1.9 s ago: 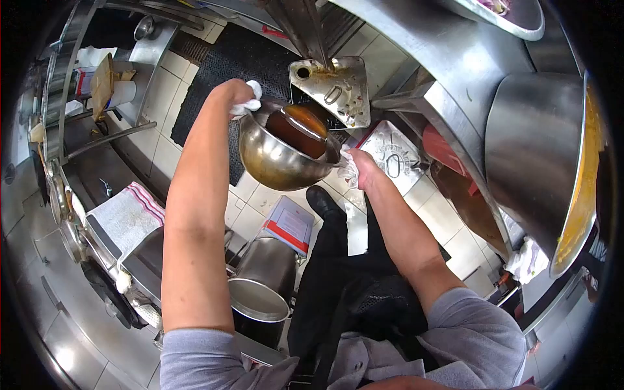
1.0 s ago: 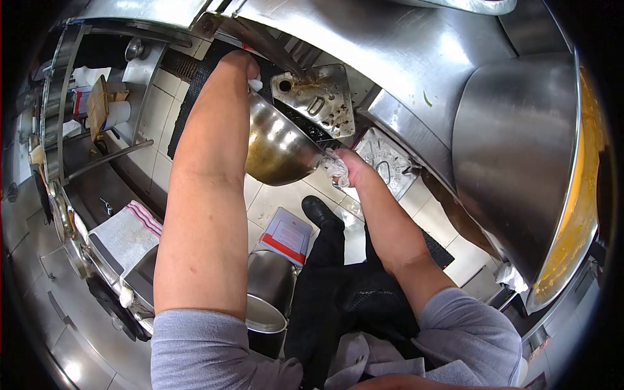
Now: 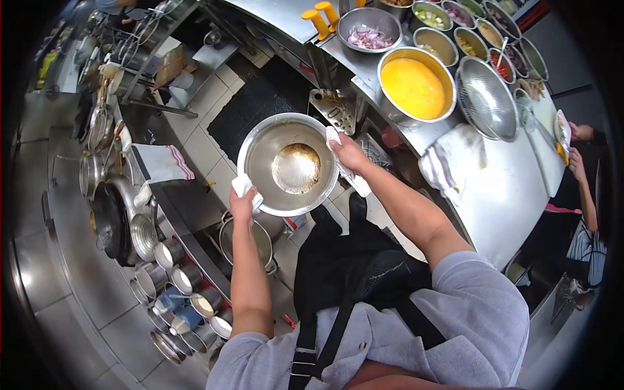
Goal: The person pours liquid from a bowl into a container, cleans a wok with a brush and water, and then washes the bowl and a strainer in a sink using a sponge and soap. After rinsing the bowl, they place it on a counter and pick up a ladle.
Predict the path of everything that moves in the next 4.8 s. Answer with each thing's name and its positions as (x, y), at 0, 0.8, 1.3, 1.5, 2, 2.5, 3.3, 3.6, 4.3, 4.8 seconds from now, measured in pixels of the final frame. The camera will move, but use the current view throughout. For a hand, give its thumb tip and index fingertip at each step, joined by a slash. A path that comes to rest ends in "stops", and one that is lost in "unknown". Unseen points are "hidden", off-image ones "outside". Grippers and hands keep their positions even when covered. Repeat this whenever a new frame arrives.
large steel mixing bowl: (289, 164) (327, 282) (392, 289) (407, 289) (364, 293) (334, 314) (331, 313) (329, 320) (323, 318) (350, 306)
folded white cloth: (246, 189) (273, 305) (344, 316) (360, 316) (320, 305) (298, 319) (303, 313) (303, 318) (301, 324) (316, 317)
crumpled white cloth: (346, 164) (457, 328) (460, 356) (449, 358) (436, 358) hidden hidden (447, 369) (446, 375) (444, 373)
left hand: (254, 185)/(246, 179) (288, 306)/(276, 293) (359, 314)/(350, 305) (374, 314)/(366, 305) (331, 306)/(324, 298) (307, 320)/(296, 312) (309, 315)/(297, 307) (310, 320)/(299, 316) (309, 326)/(299, 322) (327, 319)/(310, 309)
right hand: (331, 139)/(336, 136) (463, 326)/(463, 317) (465, 353)/(465, 349) (455, 354)/(455, 352) (435, 358)/(436, 355) (440, 372)/(441, 370) (445, 365)/(447, 363) (445, 370)/(448, 368) stops

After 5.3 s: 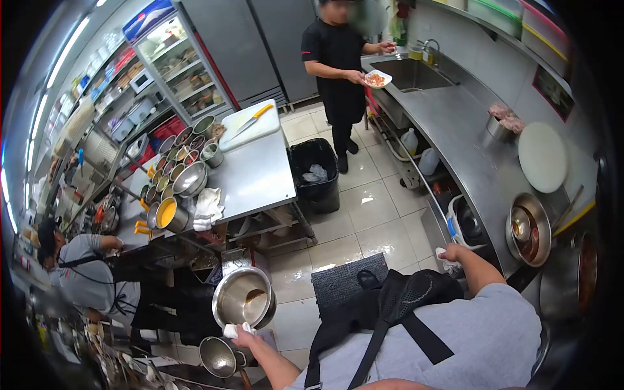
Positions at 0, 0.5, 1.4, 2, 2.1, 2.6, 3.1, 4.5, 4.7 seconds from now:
large steel mixing bowl: (244, 300) (246, 298) (248, 204) (346, 141) (352, 137) (377, 105) (419, 82) (424, 73) (429, 66)
folded white cloth: (236, 331) (237, 327) (222, 251) (311, 164) (319, 157) (346, 111) (396, 86) (405, 69) (427, 75)
crumpled white cloth: (446, 259) (447, 263) (455, 249) (463, 255) (463, 256) (455, 253) (457, 240) hidden hidden
left hand: (239, 323)/(234, 328) (235, 319)/(232, 326) (223, 243)/(218, 246) (313, 160)/(307, 157) (319, 153)/(314, 151) (350, 115)/(346, 111) (400, 87)/(396, 86) (407, 69)/(405, 69) (427, 85)/(428, 87)
right hand: (438, 255)/(447, 252) (439, 258)/(448, 256) (448, 240)/(454, 242) (460, 244)/(464, 247) (460, 245)/(464, 251) (451, 241)/(457, 247) (458, 230)/(461, 240) (389, 202)/(384, 213) (378, 213)/(374, 226)

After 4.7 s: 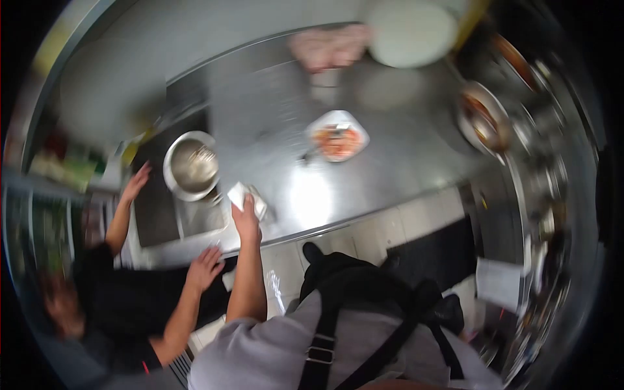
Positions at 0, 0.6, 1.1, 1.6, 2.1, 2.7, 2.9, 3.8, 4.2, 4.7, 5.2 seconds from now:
folded white cloth: (247, 199) (483, 232) (501, 240) (517, 211) (530, 249) (527, 254) (530, 255) (528, 250) stops
crumpled white cloth: hidden (458, 322) (494, 301) (534, 257) (526, 259) (528, 261) (531, 263) (527, 267) stops
left hand: (247, 193)/(243, 186) (496, 239)/(495, 231) (509, 246)/(509, 239) (525, 219)/(522, 216) (532, 256)/(534, 248) (530, 259)/(532, 254) (532, 260)/(536, 253) (550, 261)/(557, 256) (543, 301)/(549, 299) (524, 335)/(527, 336) (522, 340)/(522, 342)
right hand: (442, 301)/(445, 300) (472, 317)/(471, 318) (503, 306)/(505, 302) (540, 263)/(542, 261) (533, 264)/(535, 263) (536, 267)/(535, 268) (538, 267)/(539, 268) unknown

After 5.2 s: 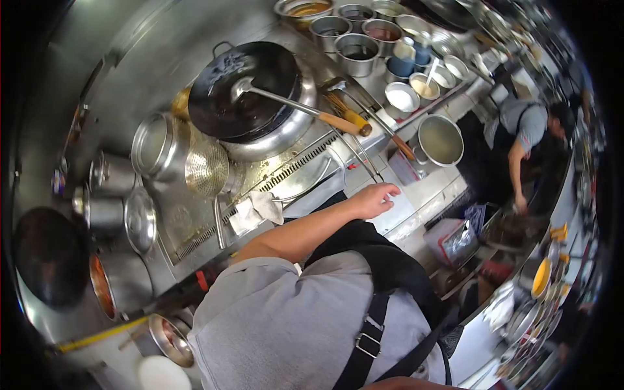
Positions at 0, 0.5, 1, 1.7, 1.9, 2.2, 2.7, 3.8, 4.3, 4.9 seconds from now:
steel ladle with wooden handle: (296, 105) (296, 105) (272, 88) (159, 141) (153, 148) (148, 121) (227, 46) (281, 101) stops
steel wok spatula with brown handle: (371, 115) (371, 115) (371, 115) (371, 115) (371, 115) (371, 115) (371, 115) (365, 108) (376, 95) (172, 219)
left hand: (391, 200)/(398, 187) (353, 188)/(355, 177) (257, 265)/(254, 261) (315, 310)/(317, 307) (299, 301)/(300, 298) (253, 272)/(257, 271) (235, 210)/(237, 207) (289, 225)/(289, 218) (292, 193)/(292, 181) (183, 257)/(173, 251)
right hand: (436, 317)/(437, 311) (425, 164)/(424, 135) (318, 120)/(308, 109) (162, 152)/(158, 145) (138, 150)/(140, 150) (135, 120)/(137, 122) (215, 43)/(219, 42) (392, 148)/(392, 124) (401, 136)/(397, 119) (224, 224)/(217, 210)

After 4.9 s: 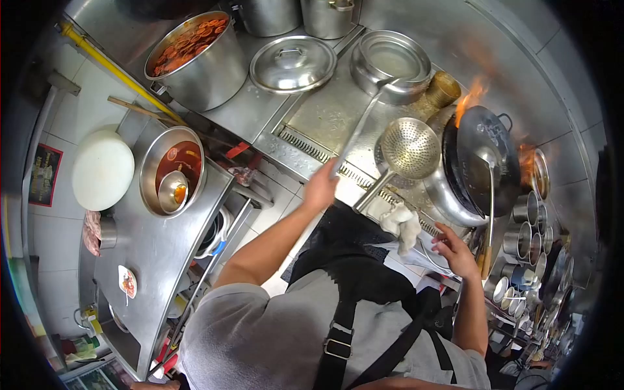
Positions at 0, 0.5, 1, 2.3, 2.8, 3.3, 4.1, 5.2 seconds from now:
steel wok spatula with brown handle: (358, 132) (325, 134) stops
large round steel pot lid: (293, 63) (293, 63) (294, 64) (224, 31) (199, 40) hidden hidden hidden
long metal tongs: (465, 277) (465, 277) (465, 277) (465, 277) (465, 277) (465, 277) (471, 292) (471, 324)
left hand: (338, 176)/(334, 157) (308, 161)/(305, 145) (293, 50)/(296, 39) outside (194, 18)/(189, 21) (249, 8)/(243, 2) (453, 251)/(462, 248) (496, 271)/(504, 271)
right hand: (435, 246)/(435, 225) (427, 251)/(427, 240) (399, 256)/(404, 249) (389, 233)/(390, 223) (384, 275)/(389, 271) (380, 327)/(386, 324) (467, 321)/(470, 318) (476, 339)/(473, 339)

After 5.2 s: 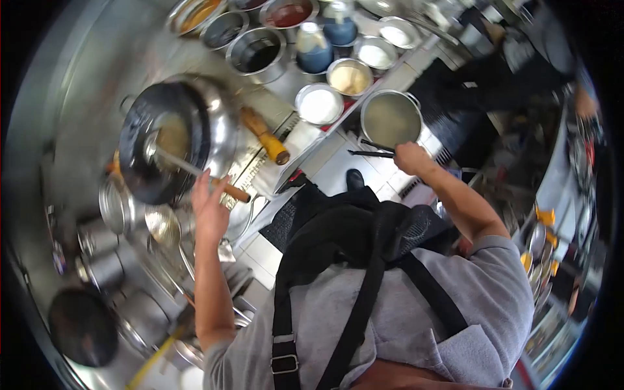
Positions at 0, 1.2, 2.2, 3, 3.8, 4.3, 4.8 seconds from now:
steel ladle with wooden handle: (197, 172) (133, 202) (67, 212) (71, 218) (117, 229) (97, 222) (144, 172)
left hand: (217, 204)/(225, 177) (118, 235)/(111, 237) (161, 309)/(156, 308) (173, 321)/(171, 319) (187, 332)/(184, 331) (168, 359)/(163, 360) (170, 375)/(174, 369)
right hand: (400, 154)/(402, 153) (172, 182)/(183, 183) (81, 240)/(72, 226) (95, 255)/(83, 242) (108, 254)/(109, 255) (89, 255)/(90, 256) (127, 206)/(128, 201)

